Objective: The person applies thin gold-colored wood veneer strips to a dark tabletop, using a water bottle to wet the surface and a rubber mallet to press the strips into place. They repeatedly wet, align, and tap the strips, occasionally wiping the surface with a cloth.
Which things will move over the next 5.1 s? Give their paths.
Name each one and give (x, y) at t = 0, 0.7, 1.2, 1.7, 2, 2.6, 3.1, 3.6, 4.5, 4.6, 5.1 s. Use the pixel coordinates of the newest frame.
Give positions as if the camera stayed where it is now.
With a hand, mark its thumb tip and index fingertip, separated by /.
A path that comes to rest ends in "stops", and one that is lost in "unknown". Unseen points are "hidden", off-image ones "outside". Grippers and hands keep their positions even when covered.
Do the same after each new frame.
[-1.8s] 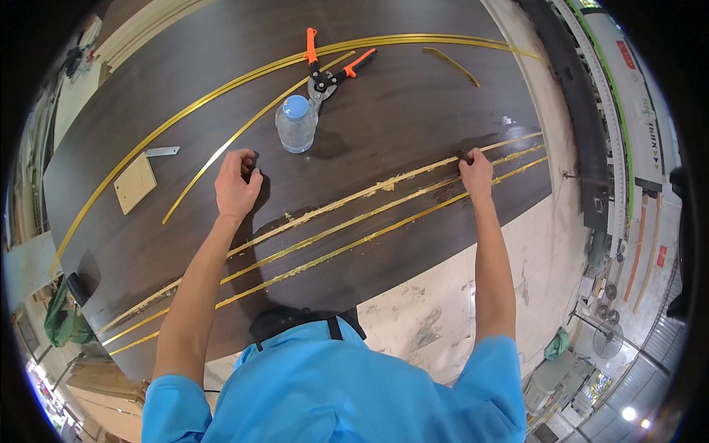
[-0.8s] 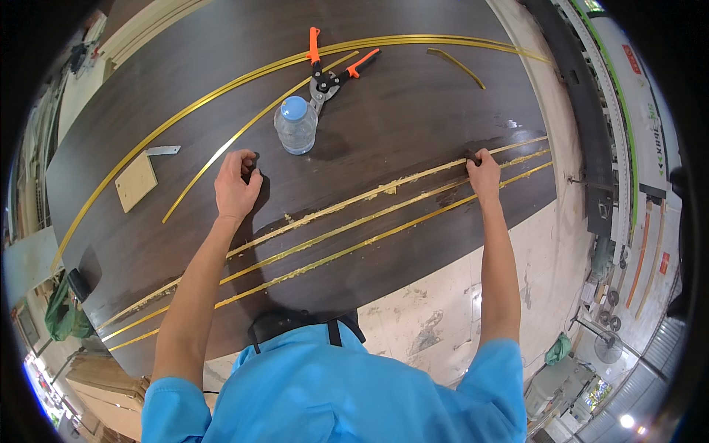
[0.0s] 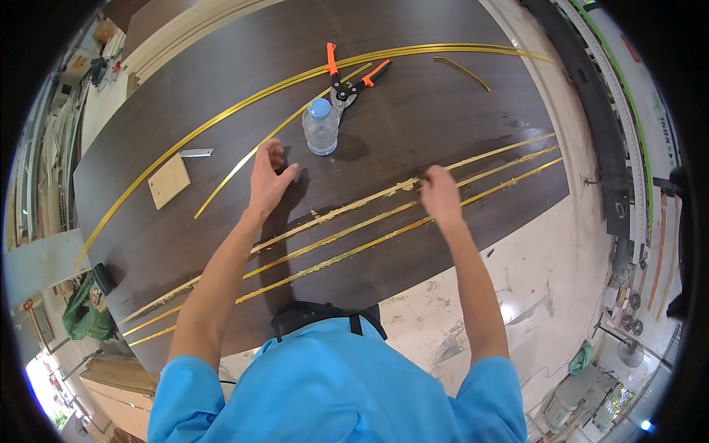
clear plastic bottle with blue cap: (320, 126) (343, 174) (345, 171) (344, 166) (313, 137) (292, 146) stops
small dark wiping cloth: (424, 181) (397, 182) (395, 185) (396, 179) (430, 178) (395, 190) (403, 185) (440, 169) (430, 175) (438, 171) (449, 168)
left hand: (298, 166)/(280, 141) (332, 193)/(340, 157) (326, 182)/(347, 156) (331, 179)/(347, 151) (322, 152)/(309, 119) (263, 179)/(251, 161) (256, 181)/(250, 171) stops
right hand: (422, 181)/(425, 175) (402, 184)/(399, 173) (401, 187)/(399, 177) (400, 179)/(396, 169) (425, 181)/(432, 172) (401, 190)/(406, 187) (396, 186)/(406, 180) (424, 177)/(432, 173) (422, 181)/(428, 175) (429, 175)/(436, 170) (439, 171)/(448, 167)

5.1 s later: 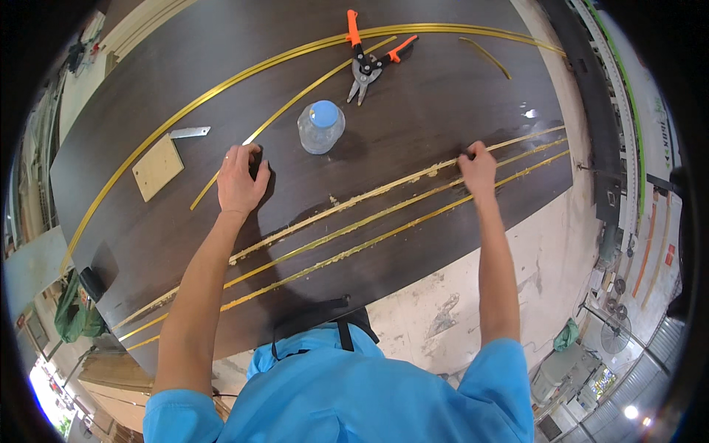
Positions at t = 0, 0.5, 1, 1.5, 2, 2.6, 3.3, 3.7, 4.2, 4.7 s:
clear plastic bottle with blue cap: (321, 127) (321, 127) (321, 127) (321, 127) (321, 127) (321, 127) (376, 154) (381, 148) (368, 138) (318, 145)
small dark wiping cloth: (468, 154) (433, 177) (441, 170) (439, 169) (439, 173) (427, 176) (418, 169) (419, 164) (427, 163) (447, 175)
left hand: (264, 165)/(257, 154) (265, 163)/(257, 152) (264, 163)/(257, 151) (265, 162)/(258, 151) (267, 163)/(259, 152) (303, 169)/(273, 124) (345, 159)/(369, 132) (346, 149)/(370, 124) (348, 156)/(353, 116) (275, 167)/(265, 138)
right hand: (458, 156)/(466, 152) (426, 180)/(436, 176) (437, 176)/(448, 173) (434, 174)/(448, 170) (440, 175)/(449, 173) (426, 178)/(436, 174) (427, 167)/(423, 157) (429, 165)/(425, 153) (423, 158)/(427, 151) (446, 174)/(452, 171)

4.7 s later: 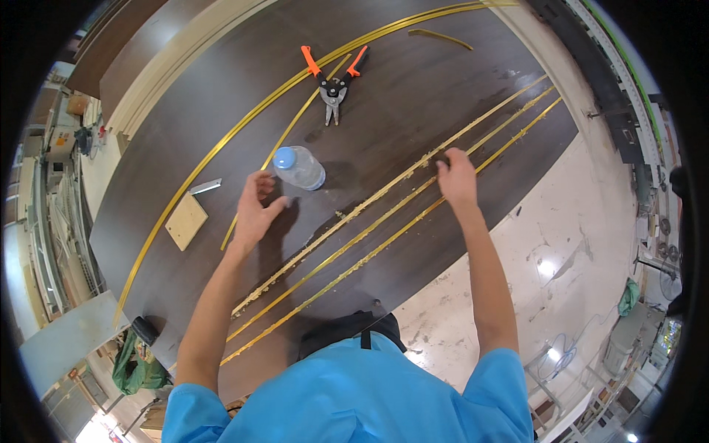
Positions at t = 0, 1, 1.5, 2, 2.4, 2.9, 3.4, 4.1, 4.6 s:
small dark wiping cloth: (442, 162) (440, 159) (438, 160) (437, 155) (438, 157) (446, 150) (437, 158) (435, 165) (414, 180)
left hand: (283, 198)/(269, 176) (273, 200)/(264, 193) stops
right hand: (441, 161)/(446, 157) (434, 161)/(443, 156) (436, 161)/(443, 157) (435, 161)/(440, 155) (438, 161)/(442, 155) (442, 158)/(446, 152) (439, 162)/(445, 156) (432, 168)/(439, 162) (414, 177)/(421, 171)

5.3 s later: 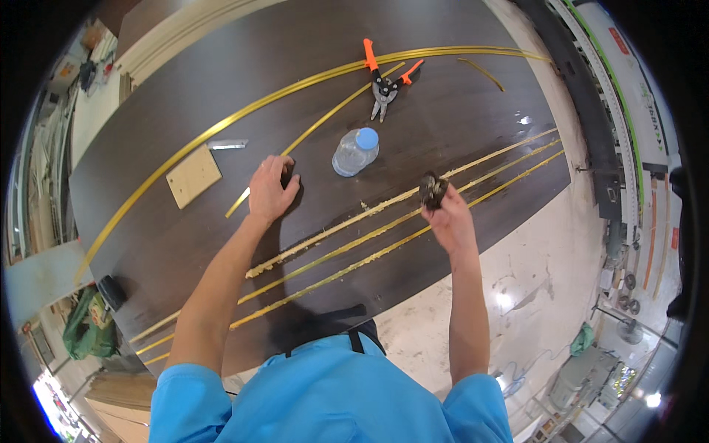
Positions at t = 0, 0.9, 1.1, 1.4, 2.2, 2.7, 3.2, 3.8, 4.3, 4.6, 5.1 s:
clear plastic bottle with blue cap: (356, 153) (356, 153) (356, 153) (356, 153) (375, 176) (368, 159) (359, 137) (351, 138) stops
small dark wiping cloth: (432, 190) (385, 240) (385, 241) (406, 232) (422, 197) (409, 182) (462, 167) (417, 189) (446, 180) (446, 181) (437, 192)
left hand: (295, 177)/(289, 165) (385, 243)/(382, 230) (383, 246)/(379, 230) (366, 227)/(355, 205) (359, 186)/(381, 160) (349, 162)/(373, 144) (367, 157)/(355, 124) (302, 191)/(290, 178) (301, 192)/(295, 181) stops
right hand: (439, 194)/(434, 183) (391, 261)/(400, 233) (383, 265)/(401, 235) (410, 234)/(408, 219) (431, 196)/(426, 182) (416, 181)/(412, 167) (458, 169)/(464, 164) (429, 185)/(432, 181) (441, 186)/(443, 178) (440, 186)/(443, 184) (433, 189)/(441, 187)

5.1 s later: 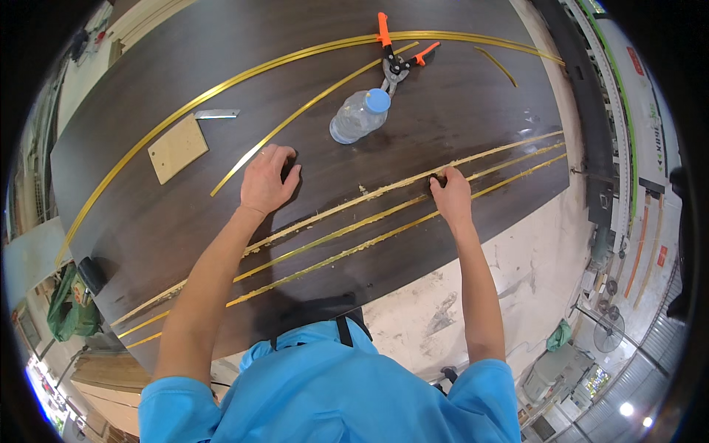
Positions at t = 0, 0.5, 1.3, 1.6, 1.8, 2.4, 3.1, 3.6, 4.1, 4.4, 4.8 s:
small dark wiping cloth: (438, 181) (448, 172) (449, 177) (452, 172) (457, 166) (456, 164) (469, 161) (458, 163) (474, 158) (496, 150) (516, 143)
left hand: (296, 168)/(291, 157) (298, 167)/(293, 157) (297, 169)/(292, 159) (297, 168)/(291, 158) (296, 168)/(291, 158) (296, 169)/(290, 159) (297, 167)/(292, 157) (297, 168)/(292, 158) (295, 170)/(290, 160) (290, 172)/(286, 161) (283, 175)/(278, 164)
right hand: (434, 177)/(443, 176) (444, 169)/(452, 170) (452, 172)/(458, 173) (453, 166)/(459, 167) (451, 163)/(457, 163) (453, 164)/(460, 163) (467, 158)/(471, 157) (460, 160)/(465, 159) (474, 156)/(478, 154) (496, 150)/(499, 148) (517, 144)/(520, 142)

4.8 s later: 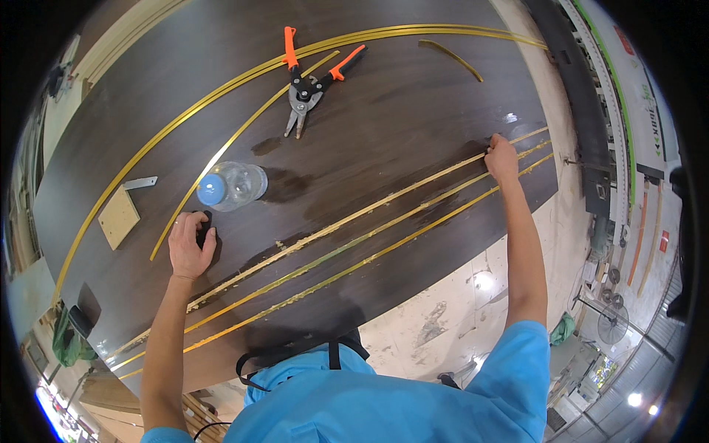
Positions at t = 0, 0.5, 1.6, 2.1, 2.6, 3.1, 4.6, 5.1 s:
small dark wiping cloth: (489, 150) (461, 163) (399, 192) (415, 190) (348, 225) (369, 209) (292, 241) (301, 235)
left hand: (211, 230)/(204, 220) (211, 229)/(204, 220) (218, 225)/(210, 215) (219, 224)/(211, 214) (220, 221)/(212, 211) (221, 219)/(213, 209) (224, 220)/(216, 211) (226, 221)/(219, 213)
right hand: (489, 150)/(493, 147) (460, 160)/(465, 161) (401, 188)/(408, 187) (408, 191)/(412, 193) (343, 222)/(348, 223) (358, 205)/(363, 202) (293, 235)/(297, 232) (299, 230)/(305, 227)

